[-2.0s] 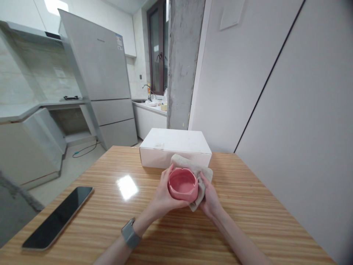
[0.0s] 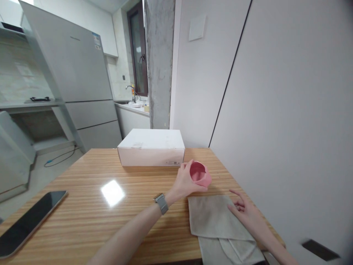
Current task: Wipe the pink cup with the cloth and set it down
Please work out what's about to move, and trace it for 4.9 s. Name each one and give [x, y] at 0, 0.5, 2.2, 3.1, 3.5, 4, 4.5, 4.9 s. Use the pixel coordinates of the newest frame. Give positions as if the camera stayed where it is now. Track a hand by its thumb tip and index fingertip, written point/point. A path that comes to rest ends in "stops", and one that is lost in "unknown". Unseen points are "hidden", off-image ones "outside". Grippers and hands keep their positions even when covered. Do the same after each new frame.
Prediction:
pink faceted cup: [200, 176] [209, 175] [203, 173] stops
light grey cloth: [221, 227] [221, 210] stops
left hand: [206, 191]/[194, 161] [216, 190]/[205, 162] [130, 257]/[151, 223] [153, 197]/[151, 202] stops
right hand: [229, 204]/[229, 191] [227, 193]/[232, 190] [193, 192]/[189, 186] [158, 197]/[158, 202] stops

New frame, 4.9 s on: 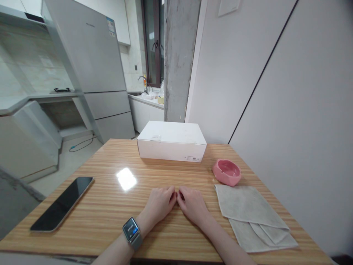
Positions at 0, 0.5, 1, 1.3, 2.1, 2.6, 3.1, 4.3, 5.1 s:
pink faceted cup: [227, 172] [227, 172] [227, 172] [231, 173] [168, 163] [140, 165] stops
light grey cloth: [255, 216] [255, 216] [255, 216] [255, 216] [255, 216] [255, 216] [250, 216] [122, 215] [116, 219]
left hand: [174, 193]/[173, 198] [174, 194]/[172, 198] [185, 183]/[183, 185] [245, 194]/[222, 157] [175, 173]/[162, 151] [146, 170]/[131, 155] [143, 169]/[137, 157] [109, 197]/[102, 185] [169, 212]/[170, 219]
right hand: [179, 193]/[179, 198] [180, 193]/[179, 198] [180, 197]/[176, 194] [177, 196]/[177, 181] [180, 193]/[176, 186] [190, 193]/[186, 190] [268, 210]/[271, 212] [202, 209]/[198, 209] [189, 210]/[189, 219]

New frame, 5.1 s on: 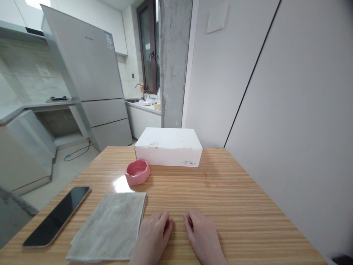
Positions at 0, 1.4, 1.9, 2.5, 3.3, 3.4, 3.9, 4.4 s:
pink faceted cup: [137, 172] [137, 172] [137, 172] [137, 172] [139, 172] [139, 172] [169, 172] [172, 175]
left hand: [168, 219]/[168, 226] [168, 219]/[168, 226] [167, 219]/[168, 226] [167, 219]/[168, 226] [141, 176]/[133, 161] [142, 175]/[134, 161] [172, 178]/[164, 159] [167, 179]/[155, 162]

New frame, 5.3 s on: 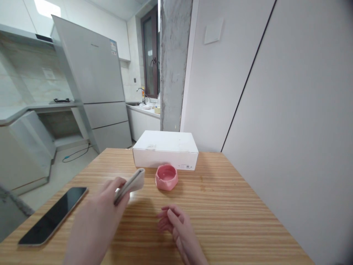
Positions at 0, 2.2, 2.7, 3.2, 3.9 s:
pink faceted cup: [167, 177] [164, 186] [156, 201] [167, 183] hidden
light grey cloth: [130, 185] [175, 182] [170, 199] [175, 180] [176, 187]
left hand: [128, 193]/[126, 192] [168, 177]/[173, 174] [163, 176]/[167, 175] [165, 173]/[169, 173] unknown
right hand: [169, 210]/[164, 210] [174, 202]/[166, 183] [164, 219]/[156, 201] [170, 193]/[164, 185] [171, 202]/[167, 194]

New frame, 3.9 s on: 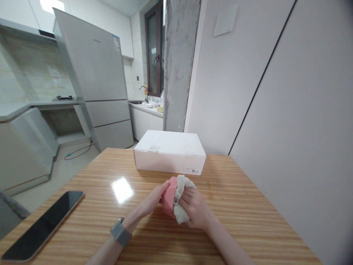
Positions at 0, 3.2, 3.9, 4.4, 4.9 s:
pink faceted cup: hidden hidden [168, 206] [186, 189] [176, 196]
light grey cloth: [183, 197] [182, 200] [180, 202] [200, 188] [187, 200]
right hand: [177, 215]/[172, 205] [177, 218]/[170, 207] [176, 220]/[168, 209] [195, 194]/[187, 191] [179, 218]/[172, 203]

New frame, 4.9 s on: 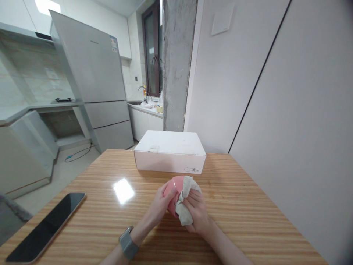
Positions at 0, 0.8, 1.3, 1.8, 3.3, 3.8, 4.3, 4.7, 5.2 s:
pink faceted cup: [176, 195] [176, 193] [176, 188] [181, 193] [179, 190] [181, 188] [182, 195] [177, 186] [176, 187]
light grey cloth: [187, 199] [192, 185] [189, 185] [187, 180] [190, 182] [194, 178] [189, 179] [185, 179] [192, 181]
left hand: [178, 186]/[180, 183] [164, 177]/[178, 184] [165, 176]/[174, 178] [168, 178]/[180, 185] [169, 179]/[177, 180] [172, 182]/[177, 180] [184, 212]/[175, 175] [165, 178]/[174, 177] [164, 175]/[175, 178]
right hand: [180, 217]/[172, 202] [196, 175]/[183, 179] [189, 180]/[184, 175] [190, 172]/[185, 171] [192, 182]/[188, 176] [197, 179]/[192, 173] unknown

